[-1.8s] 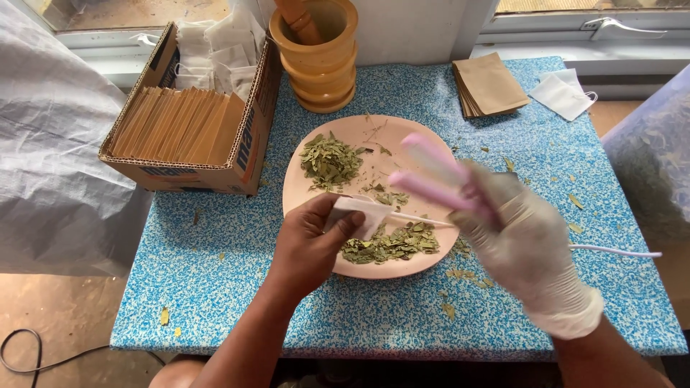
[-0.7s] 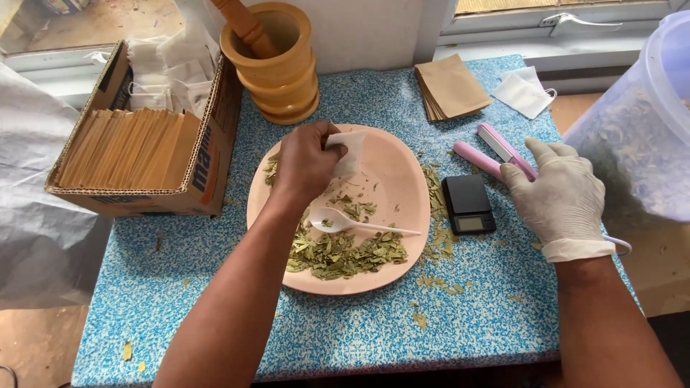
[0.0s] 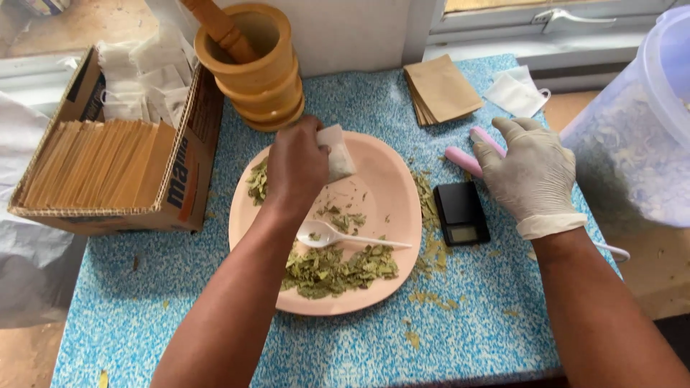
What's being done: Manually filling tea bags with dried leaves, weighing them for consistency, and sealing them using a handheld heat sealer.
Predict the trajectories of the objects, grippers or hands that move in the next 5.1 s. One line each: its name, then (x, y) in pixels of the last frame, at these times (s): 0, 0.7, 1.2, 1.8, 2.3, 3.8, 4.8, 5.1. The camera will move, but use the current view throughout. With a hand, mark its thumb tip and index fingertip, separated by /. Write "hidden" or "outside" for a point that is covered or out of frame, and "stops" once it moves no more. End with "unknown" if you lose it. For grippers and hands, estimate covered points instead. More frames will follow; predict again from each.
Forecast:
brown kraft paper pouch: (444, 88) (439, 88) (448, 78) (314, 209) (297, 241) (309, 248) (318, 227) (320, 227)
left hand: (323, 146)/(321, 136) (322, 143)/(318, 128) (330, 135)/(315, 108) (287, 207)/(274, 167) (266, 237)/(247, 198) (331, 276)/(306, 234) (322, 272)/(317, 245) (321, 274)/(319, 247)
right hand: (476, 137)/(496, 121) (445, 102)/(472, 105) (469, 91)/(475, 72) (346, 198)/(346, 142) (341, 249)/(346, 193) (338, 259)/(327, 241) (320, 284)/(324, 246) (320, 284)/(324, 247)

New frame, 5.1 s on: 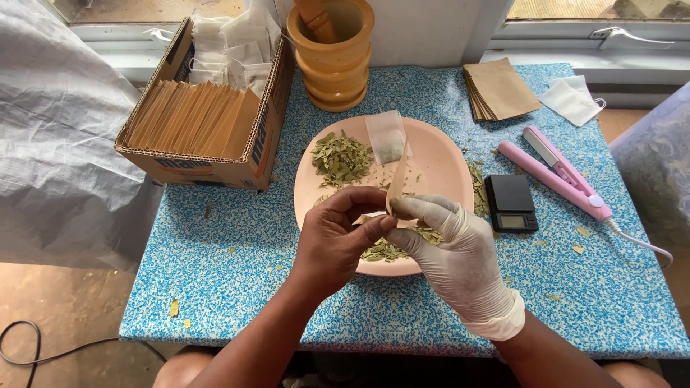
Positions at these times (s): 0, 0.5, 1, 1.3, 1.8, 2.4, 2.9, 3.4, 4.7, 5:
brown kraft paper pouch: (397, 181) (399, 184) (396, 182) (384, 184) (376, 191) (370, 189) (379, 211) (387, 214) (385, 214) (382, 220)
left hand: (392, 223)/(389, 202) (392, 221)/(394, 200) (382, 220)/(383, 188) (383, 229)/(392, 194) (384, 225)/(385, 201) (390, 225)/(384, 207) (371, 209)/(374, 201) (386, 218)/(380, 207) (370, 211)/(368, 202) (355, 208)/(365, 203)
right hand: (387, 234)/(395, 202) (390, 233)/(393, 201) (385, 221)/(385, 206) (393, 227)/(392, 209) (401, 225)/(392, 214) (404, 223)/(399, 212) (416, 220)/(411, 216) (407, 222)/(415, 214) (402, 232)/(394, 206) (396, 237)/(383, 217)

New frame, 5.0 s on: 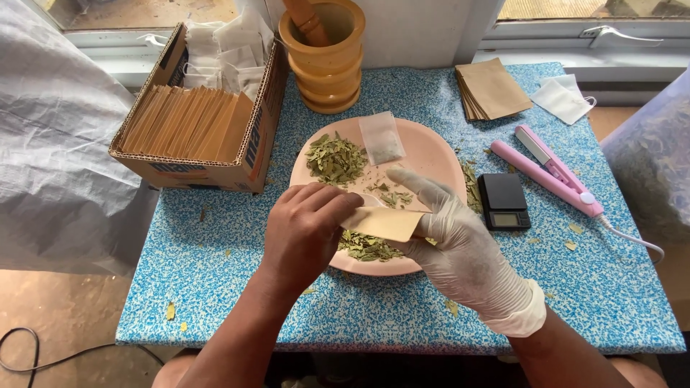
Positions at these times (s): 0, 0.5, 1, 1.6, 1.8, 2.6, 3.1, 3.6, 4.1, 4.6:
brown kraft paper pouch: (375, 221) (387, 208) (385, 217) (374, 247) (362, 234) (362, 235) (377, 251) (373, 232) (377, 232) (371, 221)
left hand: (348, 209)/(358, 205) (353, 216)/(353, 188) (292, 209)/(323, 180) (368, 275)/(389, 206) (353, 268)/(373, 196) (350, 268)/(373, 200) (374, 276)/(396, 222) (333, 233)/(365, 197) (324, 233)/(361, 196) (312, 207)/(335, 183)
right hand: (389, 237)/(376, 218) (407, 224)/(395, 208) (403, 225)/(400, 224) (376, 243)/(401, 245) (379, 244)/(383, 234) (382, 253)/(383, 249) (384, 268)/(373, 248) (389, 256)/(371, 230) (389, 262)/(372, 230) (388, 257)/(379, 214)

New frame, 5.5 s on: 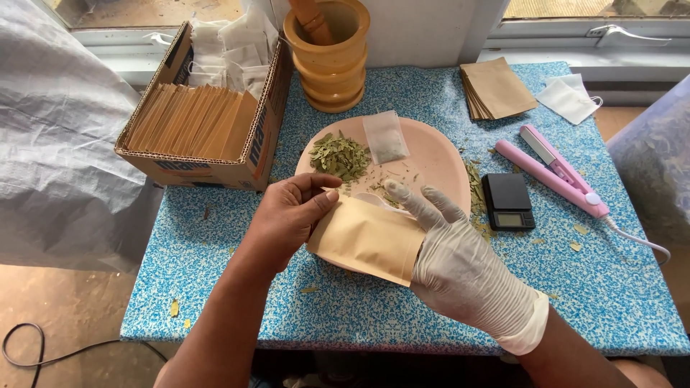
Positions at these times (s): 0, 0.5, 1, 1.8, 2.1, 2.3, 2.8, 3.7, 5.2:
filled white tea bag: (385, 137) (385, 137) (385, 137) (385, 137) (385, 137) (385, 137) (385, 137) (389, 140) (409, 193)
brown kraft paper pouch: (367, 239) (367, 239) (375, 249) (376, 255) (374, 254) (372, 251) (350, 229) (339, 222) (352, 209)
left hand: (336, 194)/(343, 186) (336, 192)/(343, 186) (359, 289)/(385, 212) (370, 272)/(390, 224) (372, 279)/(393, 221) (365, 272)/(386, 227) (343, 254)/(360, 199) (332, 251)/(347, 187) (356, 230)/(351, 171)
right hand: (416, 264)/(410, 268) (409, 257)/(395, 251) (406, 258)/(393, 242) (401, 261)/(406, 269) (403, 259)/(380, 259) (397, 258)/(369, 256) (417, 233)/(380, 222) (390, 125)/(378, 103) (431, 175)/(431, 169)

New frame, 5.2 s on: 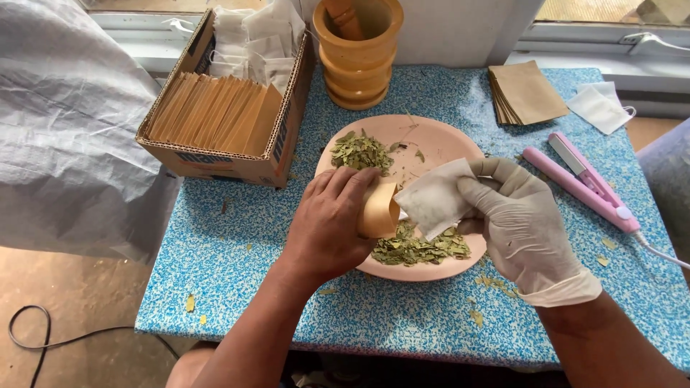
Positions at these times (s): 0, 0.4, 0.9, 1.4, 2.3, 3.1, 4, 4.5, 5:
filled white tea bag: (437, 197) (438, 196) (433, 199) (431, 200) (422, 213) (423, 220) (416, 218) (418, 229) hidden
brown kraft paper pouch: (376, 210) (386, 211) (389, 214) (390, 214) (391, 215) (396, 220) (393, 222) (393, 233) (399, 252)
left hand: (378, 233)/(377, 172) (383, 236)/(381, 171) (383, 238)/(384, 173) (388, 241)/(383, 173) (382, 239)/(382, 174) (385, 239)/(388, 177) (396, 253)/(395, 181) (401, 268)/(409, 195) (398, 285)/(432, 219)
right hand: (461, 180)/(460, 174) (462, 180)/(461, 173) (455, 184)/(455, 176) (453, 190)/(456, 180) (421, 214)/(426, 200) (422, 210)/(427, 206) (445, 199)/(441, 184) (428, 233)/(420, 225) (417, 254)/(415, 252)

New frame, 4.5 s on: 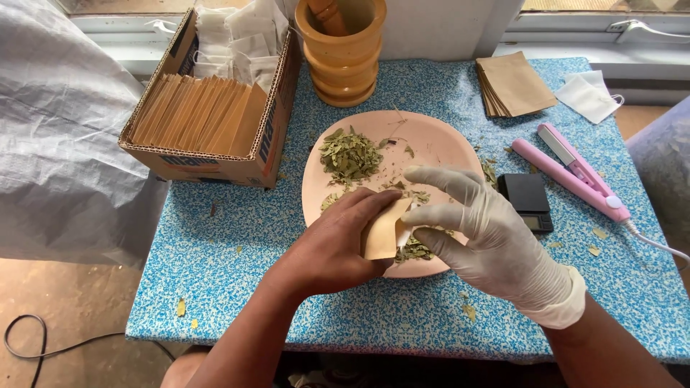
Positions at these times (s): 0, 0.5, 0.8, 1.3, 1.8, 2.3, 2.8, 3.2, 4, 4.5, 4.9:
brown kraft paper pouch: (382, 231) (386, 250) (392, 261) (394, 267) (393, 240) (396, 249) (397, 244) (396, 239) (386, 243) (388, 247) (391, 258)
left hand: (390, 266)/(397, 192) (387, 284)/(419, 216) (390, 290)/(432, 230) (382, 301)/(431, 243) (356, 242)/(403, 216) (388, 258)/(416, 226) (374, 249)/(413, 216) (372, 247)/(414, 212) (380, 270)/(412, 214) (390, 265)/(413, 219) (401, 276)/(426, 233)
right hand: (415, 230)/(406, 222) (405, 251)/(402, 249) (399, 264)/(398, 256) (403, 269)/(396, 265) (416, 250)/(385, 231) (394, 269)/(376, 247) (400, 267)/(412, 252) (405, 271)/(414, 254) (415, 292)/(403, 249) (403, 268)/(406, 257) (414, 263)/(410, 248)

